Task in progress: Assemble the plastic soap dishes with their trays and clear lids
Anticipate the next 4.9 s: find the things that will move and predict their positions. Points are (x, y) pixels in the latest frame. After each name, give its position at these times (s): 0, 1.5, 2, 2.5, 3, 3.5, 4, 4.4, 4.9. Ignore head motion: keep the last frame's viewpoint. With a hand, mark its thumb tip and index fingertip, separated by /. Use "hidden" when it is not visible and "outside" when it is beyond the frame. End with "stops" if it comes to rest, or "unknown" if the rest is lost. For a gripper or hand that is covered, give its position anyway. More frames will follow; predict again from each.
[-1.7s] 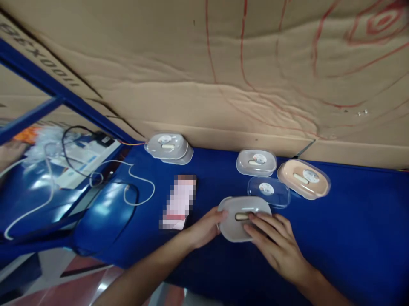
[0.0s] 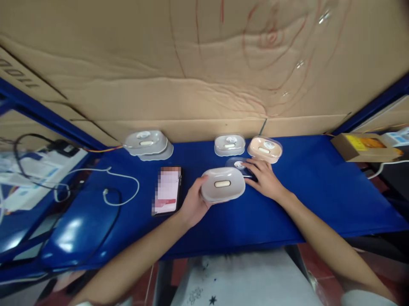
grey slotted soap tray: (222, 185) (218, 204) (214, 201) (215, 199) (216, 173) (200, 175) stops
cream soap dish base: (222, 184) (219, 204) (215, 201) (216, 198) (217, 171) (201, 175) stops
clear lid with round sticker: (243, 167) (222, 195) (220, 194) (217, 192) (217, 167) (200, 171) stops
light grey slotted soap tray: (229, 147) (229, 147) (229, 147) (229, 147) (229, 147) (226, 146) (241, 166) (229, 203) (230, 202)
cream soap dish base: (229, 147) (229, 147) (229, 147) (229, 147) (229, 147) (227, 146) (241, 166) (229, 202) (230, 202)
clear lid with round sticker: (230, 142) (230, 142) (230, 142) (230, 142) (230, 142) (226, 142) (239, 162) (233, 187) (236, 161)
left hand: (210, 176)/(218, 173) (203, 182)/(226, 186) (205, 184)/(226, 183) (205, 179)/(222, 182) (225, 198)/(228, 208) (228, 202)/(229, 208) (226, 199)/(229, 202) (211, 184)/(234, 192) (212, 185)/(233, 192)
right hand: (243, 176)/(241, 163) (236, 213)/(229, 190) (234, 214)/(228, 191) (232, 214)/(225, 189) (228, 181)/(221, 163) (223, 160)/(219, 137) (240, 179)/(237, 159) (240, 206)/(233, 179) (239, 186)/(233, 163)

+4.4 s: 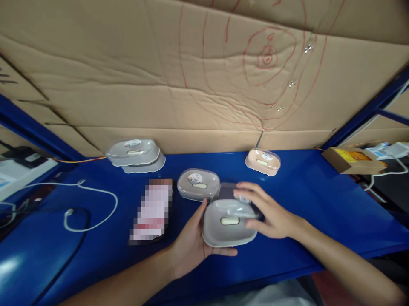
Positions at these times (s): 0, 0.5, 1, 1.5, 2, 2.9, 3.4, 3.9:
light grey slotted soap tray: (229, 224) (230, 223) (230, 219) (241, 188) (242, 189) (228, 215) (230, 220) (230, 220)
cream soap dish base: (229, 222) (230, 223) (229, 225) (235, 229) (232, 231) (227, 215) (230, 220) (230, 220)
clear lid with round sticker: (236, 201) (239, 171) (245, 170) (245, 170) (245, 170) (245, 170) (241, 166) (248, 178)
left hand: (210, 199)/(236, 209) (211, 200)/(235, 209) (209, 201)/(228, 205) (218, 206)/(235, 214) (219, 210)/(231, 212) (213, 201)/(228, 203) stops
right hand: (244, 226)/(236, 192) (241, 201)/(234, 174) (238, 244)/(224, 207) (240, 203)/(236, 179) (248, 204)/(236, 194) (233, 242)/(227, 227) (246, 188)/(243, 171) (246, 193)/(247, 175)

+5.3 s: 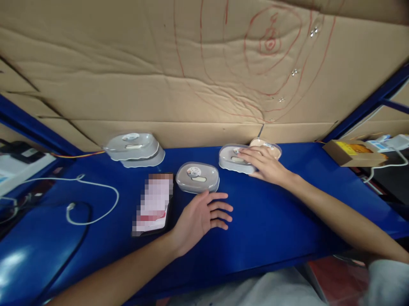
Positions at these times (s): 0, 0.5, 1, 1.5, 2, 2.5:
light grey slotted soap tray: (238, 161) (228, 154) stops
cream soap dish base: (238, 161) (228, 154) stops
clear lid with round sticker: (238, 155) (228, 149) stops
peach soap dish: (267, 151) (263, 151) (251, 187) (232, 212) stops
clear lid with round sticker: (267, 147) (264, 146) (254, 181) (251, 173) (261, 166) (264, 165)
left hand: (209, 190)/(228, 197) (215, 194)/(232, 205) (210, 190)/(235, 199) stops
right hand: (245, 175)/(237, 156) (248, 158)/(247, 140) (253, 199)/(253, 170) (252, 188)/(248, 172) (259, 176)/(253, 165) (241, 245)/(227, 207)

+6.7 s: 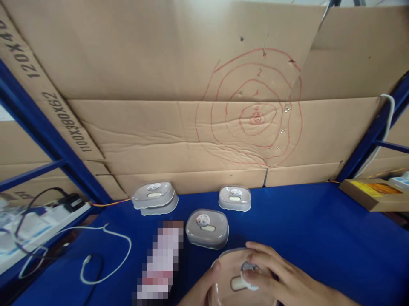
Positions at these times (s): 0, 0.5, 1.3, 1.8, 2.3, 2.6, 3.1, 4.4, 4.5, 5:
peach soap dish: (243, 283) (238, 271) (243, 262) (241, 264) (242, 266) (245, 271) (248, 270) (276, 198) stops
clear lid with round sticker: (244, 275) (242, 277) (246, 266) (245, 267) (246, 269) (247, 267) (251, 267) (276, 193) stops
left hand: (224, 261)/(247, 250) (227, 275)/(227, 250) (244, 292)/(229, 240) (245, 304)/(232, 243) (242, 295)/(229, 248) (236, 277)/(229, 245) (243, 286)/(242, 250) (249, 289)/(251, 297) (249, 290)/(251, 297) (249, 291)/(251, 300)
right hand: outside/(241, 280) (260, 285)/(251, 229) (259, 262)/(251, 225) (261, 260)/(251, 227) (262, 269)/(253, 224) outside/(251, 235) (274, 300)/(250, 233) (276, 205)/(284, 186) (275, 205)/(284, 186) (275, 204)/(281, 189)

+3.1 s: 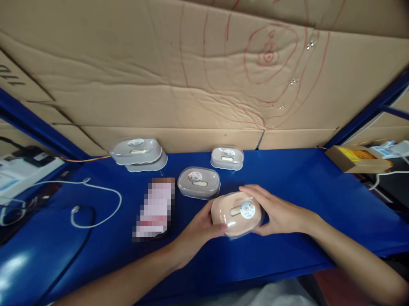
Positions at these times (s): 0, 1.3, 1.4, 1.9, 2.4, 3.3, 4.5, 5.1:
peach soap dish: (236, 214) (266, 159) (265, 159) (264, 159) (264, 159) (264, 159) (258, 158) (255, 156)
clear lid with round sticker: (238, 212) (268, 155) (267, 155) (265, 155) (266, 155) (265, 155) (259, 153) (256, 152)
left hand: (232, 225)/(231, 200) (236, 227)/(237, 231) stops
right hand: (254, 232)/(240, 187) (265, 166)/(276, 149) (264, 165)/(275, 149) (265, 165)/(272, 152) (264, 164)/(274, 153) (264, 164)/(271, 151) (254, 163)/(254, 145) (252, 164)/(249, 149)

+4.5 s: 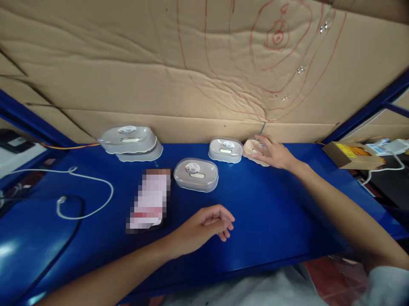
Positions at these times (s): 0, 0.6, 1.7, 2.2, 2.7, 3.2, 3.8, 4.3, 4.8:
grey slotted soap tray: (196, 176) (196, 176) (196, 176) (201, 176) (227, 200) (229, 207) (231, 209) (232, 202) (248, 182)
cream soap dish base: (197, 176) (197, 176) (197, 176) (201, 177) (226, 200) (229, 207) (230, 209) (230, 218) (236, 231)
clear lid with round sticker: (196, 171) (196, 171) (196, 171) (199, 170) (227, 193) (238, 177) (234, 172) stops
left hand: (233, 222)/(234, 225) (231, 222)/(234, 225) (232, 223)/(235, 227) (202, 192)/(207, 178) (223, 220)/(222, 185) (230, 233)/(215, 178) (230, 231)/(219, 184) (226, 226)/(216, 179) (224, 250)/(235, 215)
right hand: (253, 156)/(254, 138) (250, 158)/(248, 142) (246, 156)/(245, 140) (244, 155)/(240, 143) (236, 219)/(226, 186) (246, 192)/(241, 172) (242, 229)/(227, 192) (240, 214)/(224, 199) (255, 195)/(247, 181)

